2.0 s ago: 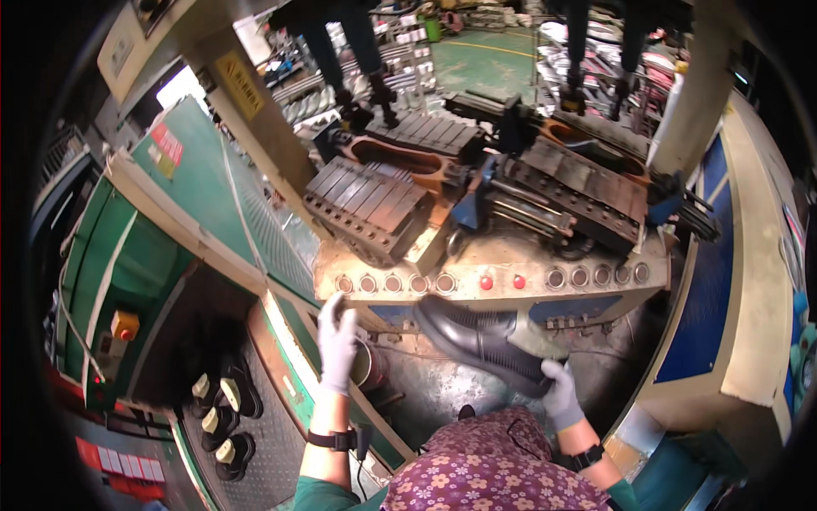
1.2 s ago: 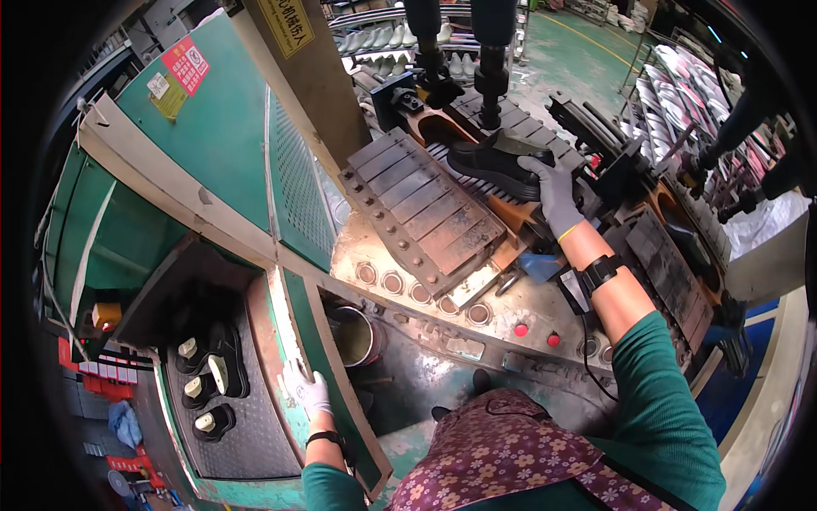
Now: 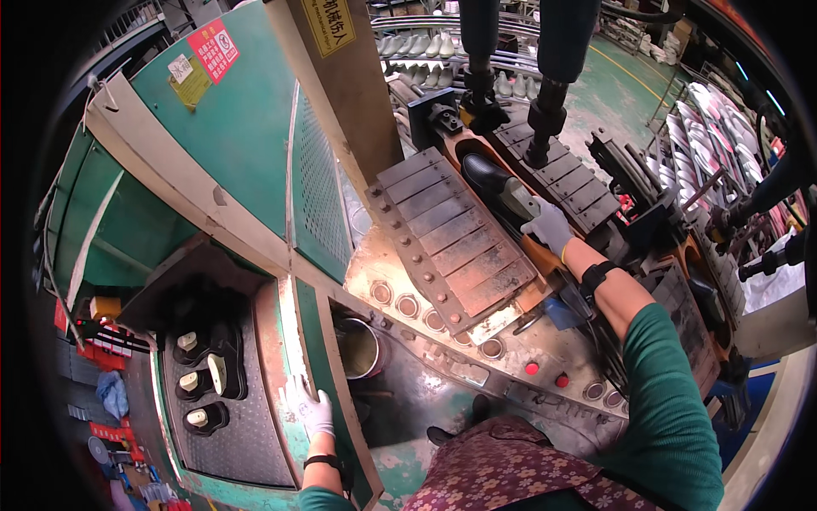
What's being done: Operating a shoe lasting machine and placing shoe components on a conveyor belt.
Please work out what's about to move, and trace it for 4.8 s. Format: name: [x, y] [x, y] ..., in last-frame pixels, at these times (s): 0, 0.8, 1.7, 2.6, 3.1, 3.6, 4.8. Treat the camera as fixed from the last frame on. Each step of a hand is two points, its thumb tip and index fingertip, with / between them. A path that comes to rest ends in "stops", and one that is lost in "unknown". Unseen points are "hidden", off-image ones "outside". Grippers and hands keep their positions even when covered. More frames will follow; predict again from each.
black shoe on a last: [500, 189] [501, 189] hidden [606, 208] stops
black shoe on a last: [705, 291] [705, 291] [705, 291] [705, 291] [683, 273] [703, 273] [227, 438]
right hand: [524, 229]/[532, 203] [527, 223]/[540, 194] [544, 479]/[545, 475] [707, 353]/[713, 343] [688, 307]/[698, 285] [708, 313]/[725, 291] [427, 506]/[425, 485]

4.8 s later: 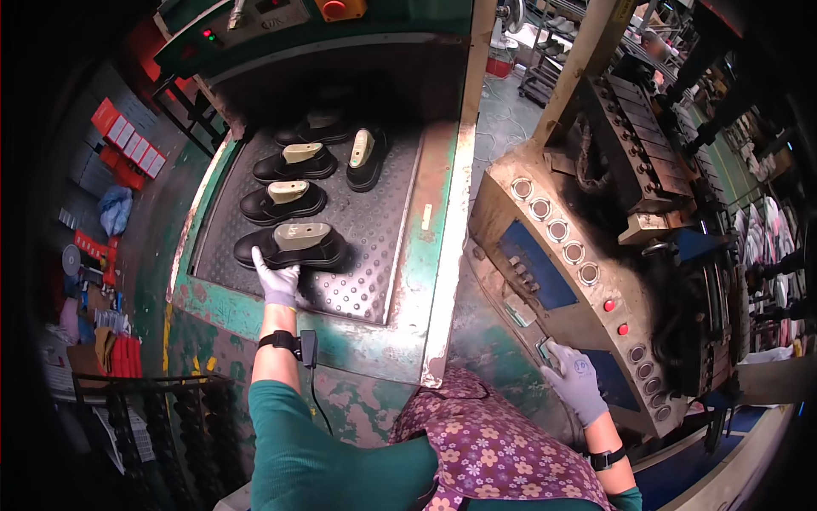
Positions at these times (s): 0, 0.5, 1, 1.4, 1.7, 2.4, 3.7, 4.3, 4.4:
black shoe on a last: [294, 247] [302, 228] stops
black shoe on a last: hidden hidden hidden hidden hidden outside [744, 353] [729, 316] [728, 316]
left hand: [253, 249]/[270, 239] [308, 237]/[296, 227] [586, 420]/[589, 417] outside outside outside [583, 342]/[579, 334] [537, 361]/[530, 357] [536, 363]/[529, 359]
right hand: [543, 371]/[552, 345] [542, 447]/[551, 443] outside outside outside outside [743, 371]/[746, 369] [730, 338]/[734, 325] [726, 341]/[733, 326]

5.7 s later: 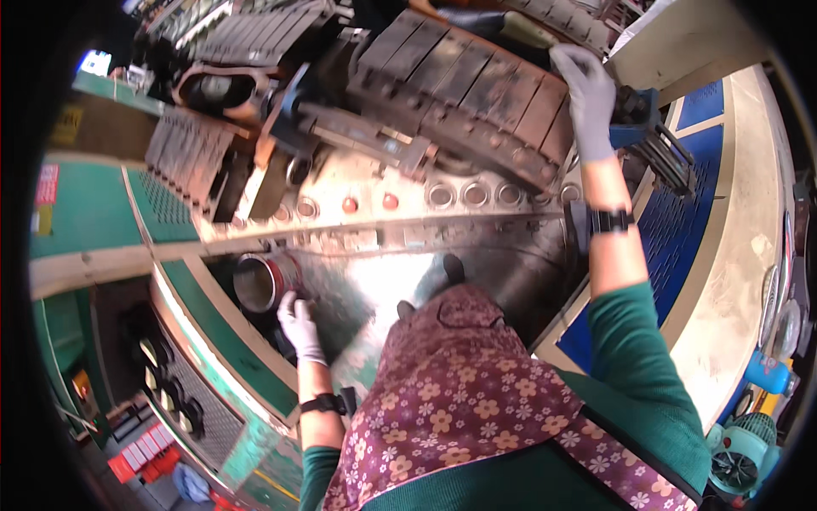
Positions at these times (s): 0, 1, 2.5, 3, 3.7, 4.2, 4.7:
black shoe on a last: [217, 89] [217, 89] [215, 85] [160, 194] [203, 385] [202, 383] hidden
left hand: [297, 305]/[291, 298] [255, 378]/[233, 380] [225, 348]/[197, 351] [217, 340]/[198, 342] [184, 392]/[193, 380] [189, 393]/[183, 390] [497, 447]/[513, 444]
right hand: [551, 63]/[555, 56] [459, 316]/[474, 330] [238, 95]/[246, 62] [190, 201]/[165, 164] [275, 418]/[263, 385] [402, 433]/[418, 414] [480, 473]/[487, 483]

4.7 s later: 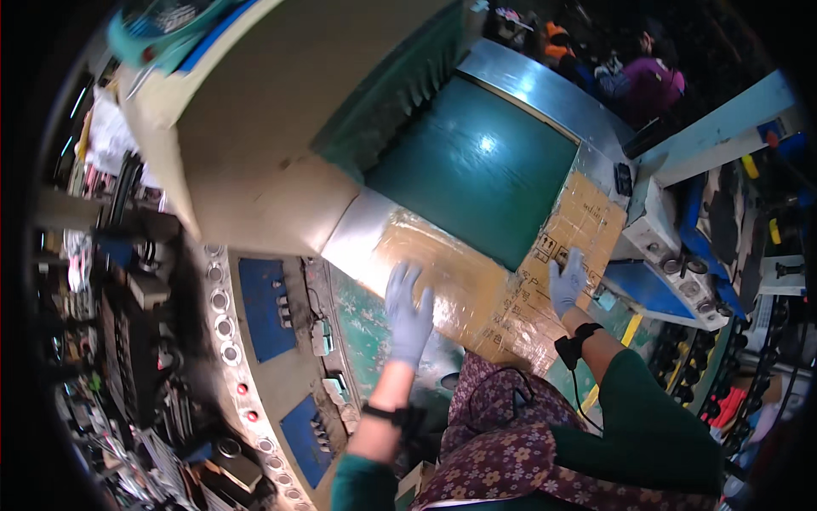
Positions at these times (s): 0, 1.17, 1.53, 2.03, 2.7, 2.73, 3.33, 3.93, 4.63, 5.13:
black shoe on a last: hidden [438, 153] [471, 323] [268, 496] [182, 502] [182, 501] [190, 500] [198, 495] [186, 499] [186, 499]
left hand: [423, 292]/[411, 271] [432, 159]/[417, 150] [465, 345]/[451, 308] outside outside outside outside outside outside outside
right hand: [550, 263]/[571, 248] [550, 270]/[570, 254] [522, 318]/[485, 286] [278, 456]/[275, 453] [177, 492]/[173, 487] [178, 492]/[174, 487] [186, 494]/[180, 489] [201, 481]/[190, 475] [210, 500]/[216, 491] [271, 372]/[290, 368]

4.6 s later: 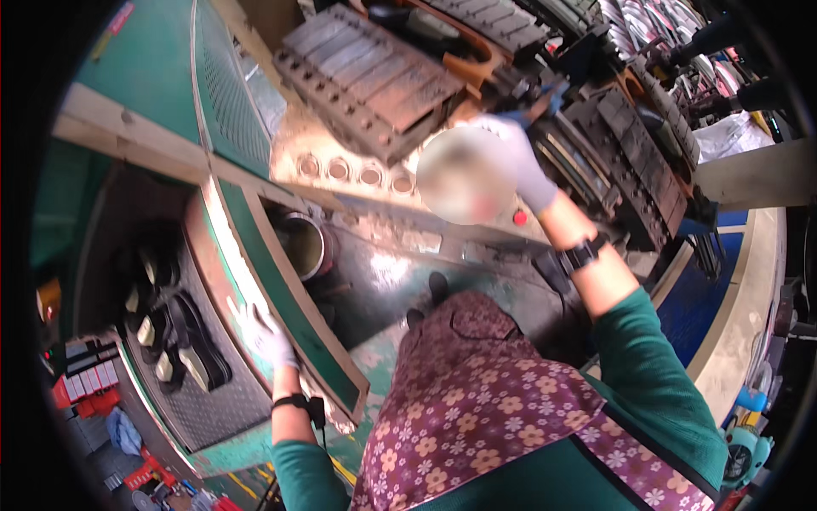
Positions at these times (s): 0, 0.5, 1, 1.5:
left hand: [265, 309]/[252, 303] [265, 309]/[252, 301] [286, 299]/[257, 291] [388, 319]/[364, 313]
right hand: [468, 128]/[466, 140] [544, 319]/[538, 341] [622, 272]/[603, 287] [657, 158]/[675, 147]

